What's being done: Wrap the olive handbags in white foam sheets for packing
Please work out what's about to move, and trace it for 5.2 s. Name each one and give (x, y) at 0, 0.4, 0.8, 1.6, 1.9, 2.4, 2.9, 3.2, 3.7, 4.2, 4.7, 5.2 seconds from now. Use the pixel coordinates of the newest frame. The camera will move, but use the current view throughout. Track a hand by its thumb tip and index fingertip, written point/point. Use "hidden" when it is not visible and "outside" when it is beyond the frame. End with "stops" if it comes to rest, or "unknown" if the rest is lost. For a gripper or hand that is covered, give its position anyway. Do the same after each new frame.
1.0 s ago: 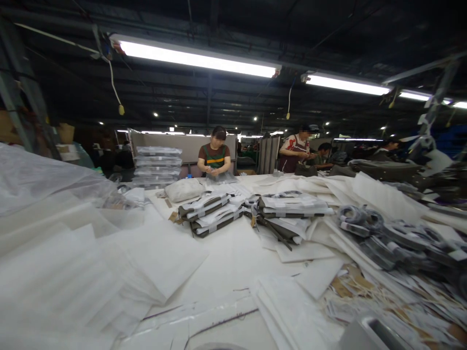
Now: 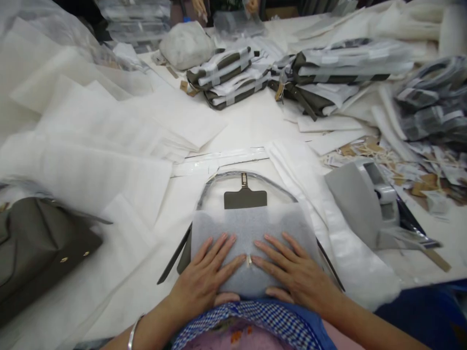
olive handbag with gold clasp: (248, 243) (248, 243) (248, 243) (248, 243) (248, 243) (248, 243) (247, 239) (247, 241) (248, 242) (246, 242) (245, 241) (246, 231)
thin white foam sheet: (252, 248) (254, 242) (254, 240) (255, 242) (254, 242) (250, 236) (247, 243) (247, 245) (249, 245) (248, 246) (255, 252) (263, 249)
left hand: (237, 299)/(244, 256) (228, 265)/(245, 250) (229, 266)/(244, 249) (229, 275)/(247, 260) (231, 274)/(243, 254) (235, 237)/(236, 226) (237, 236)/(227, 215) (236, 236)/(228, 219) (233, 227)/(226, 221) (234, 226)/(230, 217) (246, 275)/(246, 229) (244, 268)/(245, 233)
right hand: (267, 286)/(253, 258) (272, 256)/(257, 248) (269, 259)/(248, 251) (270, 263)/(248, 258) (270, 263)/(251, 261) (265, 235)/(253, 223) (262, 226)/(260, 218) (266, 227)/(263, 218) (268, 223)/(266, 216) (261, 219)/(268, 225) (261, 218)/(267, 224) (242, 183)/(245, 181)

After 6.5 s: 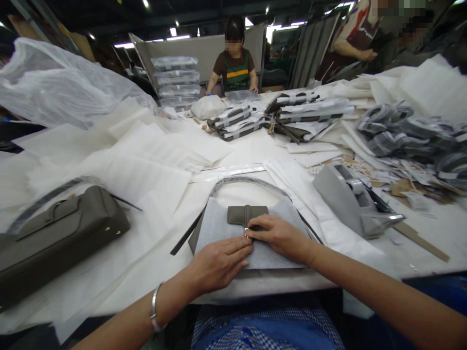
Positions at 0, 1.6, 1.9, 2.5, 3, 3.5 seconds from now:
folded white foam strip: (315, 158) (308, 143) (280, 152) (243, 236) (239, 235) (245, 241)
right hand: (255, 237)/(244, 234) (307, 147)/(306, 138) (332, 134)/(324, 118) (271, 243)/(252, 224) (257, 256)/(244, 231) (259, 256)/(246, 237)

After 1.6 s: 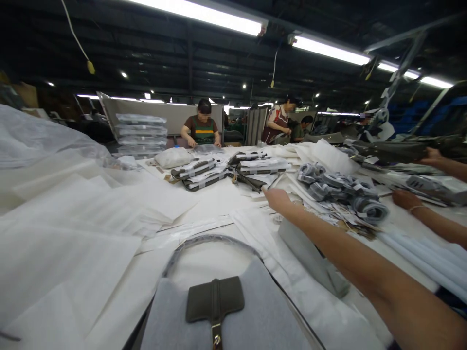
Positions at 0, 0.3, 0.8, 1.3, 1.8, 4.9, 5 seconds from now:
folded white foam strip: (266, 194) (244, 210) outside outside outside outside outside
white foam roll: hidden hidden hidden hidden hidden outside (454, 271)
right hand: (266, 199)/(264, 191) (283, 200)/(273, 184) outside/(222, 324) outside/(212, 338) outside/(214, 349) outside outside

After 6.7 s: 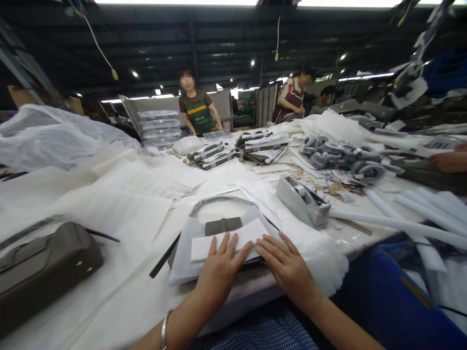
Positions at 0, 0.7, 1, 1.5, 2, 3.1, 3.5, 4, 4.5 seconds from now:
olive handbag with gold clasp: (223, 243) (218, 243) (213, 242) (204, 232) (204, 234) (204, 233) (204, 232) (205, 233) (214, 236)
thin white foam sheet: (197, 255) (194, 252) (192, 247) (181, 239) (179, 241) (179, 238) (179, 239) (177, 242) (186, 246)
folded white foam strip: (228, 240) (223, 241) (215, 239) (202, 230) (202, 229) (200, 227) (200, 227) (200, 225) (212, 229)
white foam roll: (256, 257) (268, 251) (258, 245) (238, 231) (239, 230) (236, 228) (234, 226) (233, 226) (248, 236)
piece of translucent tape: hidden hidden hidden hidden (297, 205) (289, 236) (284, 234) (276, 288) (276, 288)
left hand: (233, 258)/(251, 242) (227, 257)/(245, 243) (227, 259)/(236, 240) (217, 246)/(218, 224) (217, 245)/(217, 222) (214, 241)/(215, 220) (214, 241)/(213, 218) (214, 241)/(212, 218) (215, 245)/(228, 227)
right hand: (268, 259)/(255, 249) (271, 254)/(263, 248) (265, 248)/(256, 236) (288, 231)/(282, 220) (287, 210)/(283, 210) (286, 218)/(285, 219) (286, 211)/(282, 219) (261, 246)/(261, 233) (248, 243)/(242, 233)

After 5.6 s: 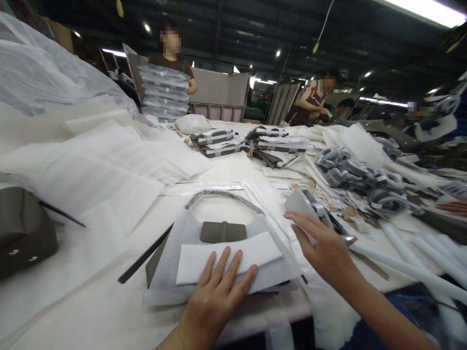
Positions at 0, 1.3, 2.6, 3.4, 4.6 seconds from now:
piece of translucent tape: hidden (247, 212) (236, 205) (241, 213) (262, 246)
left hand: (243, 288)/(256, 270) (239, 290)/(254, 271) (238, 290)/(255, 271) (237, 286)/(254, 270) (234, 278)/(251, 261)
right hand: (289, 228)/(280, 216) (248, 221)/(244, 208) (246, 221)/(241, 214) (246, 224)/(249, 219) (277, 258)/(257, 236)

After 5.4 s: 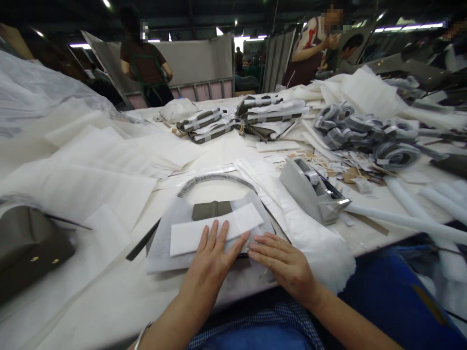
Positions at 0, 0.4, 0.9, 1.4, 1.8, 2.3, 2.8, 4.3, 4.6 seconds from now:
piece of translucent tape: (276, 295) (276, 295) (276, 295) (276, 295) (276, 295) (288, 298) (283, 316) (251, 274) (253, 276)
piece of translucent tape: (252, 238) (256, 246) (261, 255) (261, 255) (261, 255) (261, 255) (261, 255) hidden hidden
left hand: (226, 249)/(248, 232) (248, 257)/(252, 236) (247, 253)/(252, 236) (240, 256)/(253, 237) (240, 256)/(252, 236) (240, 256)/(252, 236) (240, 256)/(253, 236) (246, 258)/(254, 236) (246, 263)/(258, 249)
right hand: (267, 259)/(251, 254) (269, 264)/(254, 258) (233, 213)/(234, 210) (282, 269)/(283, 244) (277, 275)/(281, 251) (287, 277)/(286, 259) (277, 285)/(289, 315) (264, 260)/(253, 260) (264, 264)/(254, 262)

